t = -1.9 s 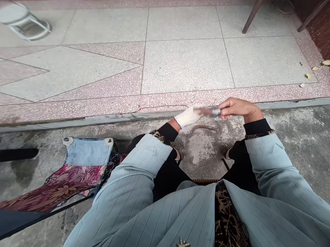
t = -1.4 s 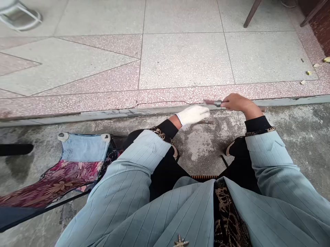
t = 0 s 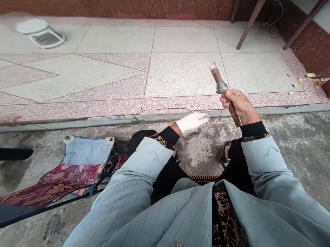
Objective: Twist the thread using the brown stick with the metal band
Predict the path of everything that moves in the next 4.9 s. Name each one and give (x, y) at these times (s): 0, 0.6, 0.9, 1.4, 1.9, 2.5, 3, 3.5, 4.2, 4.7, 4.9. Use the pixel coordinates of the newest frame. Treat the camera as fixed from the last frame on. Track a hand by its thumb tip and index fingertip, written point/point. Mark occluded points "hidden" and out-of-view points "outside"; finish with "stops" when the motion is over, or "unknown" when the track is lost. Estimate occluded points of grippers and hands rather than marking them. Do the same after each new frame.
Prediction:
brown stick with metal band: (222, 89) (218, 131) (220, 108) (216, 135) (219, 107) (218, 111) (219, 139) (215, 113) (216, 136) (224, 100) (218, 118)
curved brown bundle of thread: (196, 132) (204, 142) (202, 144) (204, 149) (202, 142) (201, 142) (208, 144) (203, 139) (205, 141) (203, 145) (202, 147)
left hand: (210, 118)/(209, 122) (208, 113)/(207, 116) (214, 119)/(210, 124) (214, 133)/(208, 136) (214, 127)/(211, 131) (208, 122)/(208, 129) (209, 135)/(205, 140) (211, 129)/(209, 134) (208, 133)/(207, 136) (215, 134)/(213, 139) (213, 133)/(212, 138)
right hand: (223, 92)/(223, 99) (222, 131)/(222, 132) (221, 111)/(225, 116) (220, 136)/(223, 138) (219, 109)/(220, 113) (220, 114)/(220, 119) (221, 138)/(223, 138) (217, 116)/(221, 121) (217, 137)/(221, 137) (223, 103)/(224, 108) (219, 119)/(222, 121)

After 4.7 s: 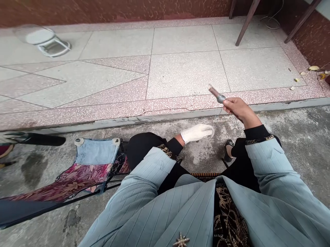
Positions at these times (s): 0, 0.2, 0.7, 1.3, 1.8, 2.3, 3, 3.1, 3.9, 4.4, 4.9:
brown stick with metal band: (221, 99) (216, 116) (214, 126) (218, 130) (219, 101) (214, 137) (217, 131) (214, 136) (215, 119) (219, 102) (216, 133)
left hand: (214, 133)/(212, 137) (211, 132)/(210, 137) (206, 118)/(204, 122) (212, 129)/(208, 134) (214, 130)/(212, 136) (207, 122)/(205, 127) (210, 128)/(207, 132) (208, 125)/(206, 129) (210, 130)/(209, 134) (210, 127)/(210, 132) (209, 130)/(207, 134)
right hand: (220, 101)/(222, 107) (218, 118)/(221, 120) (219, 128)/(214, 129) (221, 131)/(224, 132) (219, 104)/(220, 108) (219, 138)/(218, 139) (219, 132)/(220, 133) (218, 137)/(214, 138) (217, 120)/(221, 123) (221, 105)/(223, 110) (220, 134)/(224, 134)

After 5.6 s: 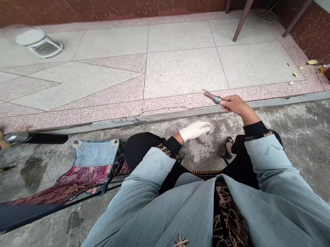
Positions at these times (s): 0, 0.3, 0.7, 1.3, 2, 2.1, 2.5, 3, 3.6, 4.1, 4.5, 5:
brown stick with metal band: (217, 99) (215, 110) (215, 124) (216, 122) (216, 100) (215, 105) (212, 133) (214, 104) (214, 129) (214, 127) (211, 105) (212, 134)
curved brown bundle of thread: (199, 141) (200, 139) (200, 138) (200, 139) (201, 138) (201, 139) (201, 144) (199, 140) (197, 135) (193, 138) (200, 136) (199, 136)
left hand: (212, 128)/(211, 134) (210, 127)/(209, 131) (205, 118)/(205, 120) (210, 128)/(207, 132) (212, 129)/(210, 134) (212, 130)/(210, 134) (204, 121)/(203, 124) (212, 130)/(210, 135) (205, 121)/(204, 124) (206, 120)/(205, 123) (211, 124)/(210, 129) (204, 118)/(204, 121)
right hand: (217, 103)/(219, 106) (216, 112)/(219, 114) (220, 127)/(217, 129) (218, 122)/(223, 125) (215, 103)/(217, 106) (215, 108)/(217, 110) (216, 135)/(216, 135) (216, 108)/(216, 110) (217, 131)/(221, 131) (218, 130)/(218, 131) (213, 107)/(215, 111) (216, 136)/(217, 136)

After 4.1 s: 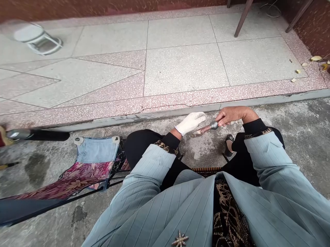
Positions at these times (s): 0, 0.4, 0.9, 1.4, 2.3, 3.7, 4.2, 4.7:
brown stick with metal band: (214, 125) (212, 102) (213, 132) (219, 96) (214, 98) (218, 111) (214, 105) (210, 101)
curved brown bundle of thread: (193, 136) (201, 134) (200, 133) (198, 136) hidden (186, 141) (187, 139) (191, 136)
left hand: (206, 117)/(205, 121) (211, 122)/(210, 127) (205, 116)/(205, 118) (213, 126)/(212, 132) (210, 118)/(208, 123) (204, 117)/(205, 121) (205, 121)/(205, 125) (205, 119)/(204, 124)
right hand: (218, 127)/(218, 129) (214, 104)/(215, 109) (217, 134)/(217, 134) (220, 100)/(222, 102) (216, 101)/(219, 103) (220, 115)/(219, 118) (217, 109)/(219, 111) (213, 107)/(216, 111)

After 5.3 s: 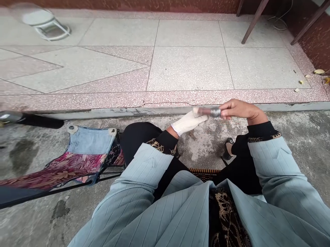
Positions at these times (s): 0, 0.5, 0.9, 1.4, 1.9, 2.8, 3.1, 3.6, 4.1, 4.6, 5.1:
brown stick with metal band: (216, 112) (219, 101) (217, 127) (220, 102) (217, 132) (217, 123) (217, 128) (219, 103) (217, 122) (219, 101) (217, 128)
right hand: (219, 118)/(219, 121) (221, 104)/(224, 109) (222, 129)/(224, 131) (221, 106)/(226, 110) (222, 133)/(223, 132) (220, 124)/(224, 126) (222, 130)/(223, 130) (220, 107)/(224, 111) (220, 124)/(224, 125) (221, 106)/(226, 112) (220, 129)/(225, 130)

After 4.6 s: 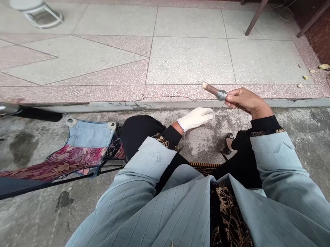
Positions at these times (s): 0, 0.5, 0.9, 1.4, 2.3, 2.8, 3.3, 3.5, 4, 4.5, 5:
brown stick with metal band: (221, 95) (218, 123) (227, 90) (218, 111) (222, 91) (218, 125) (217, 106) (217, 103) (218, 121) (219, 124) (220, 94)
curved brown bundle of thread: (197, 128) (195, 128) (193, 128) (192, 129) (189, 132) (192, 134) (194, 131) (198, 132) (195, 133) (192, 135) (191, 135)
left hand: (214, 115)/(213, 120) (212, 119)/(210, 122) (212, 113)/(213, 117) (212, 120)/(209, 124) (214, 117)/(213, 121) (209, 112)/(208, 115) (212, 115)/(210, 119) (214, 118)/(211, 123) (213, 118)/(213, 121) (212, 116)/(218, 112) (214, 116)/(212, 121)
right hand: (224, 99)/(229, 106) (221, 124)/(226, 125) (229, 94)/(231, 102) (221, 114)/(225, 116) (223, 94)/(226, 100) (222, 127)/(226, 128) (221, 110)/(222, 114) (220, 107)/(223, 110) (222, 125)/(228, 126) (223, 126)/(230, 126) (219, 98)/(225, 105)

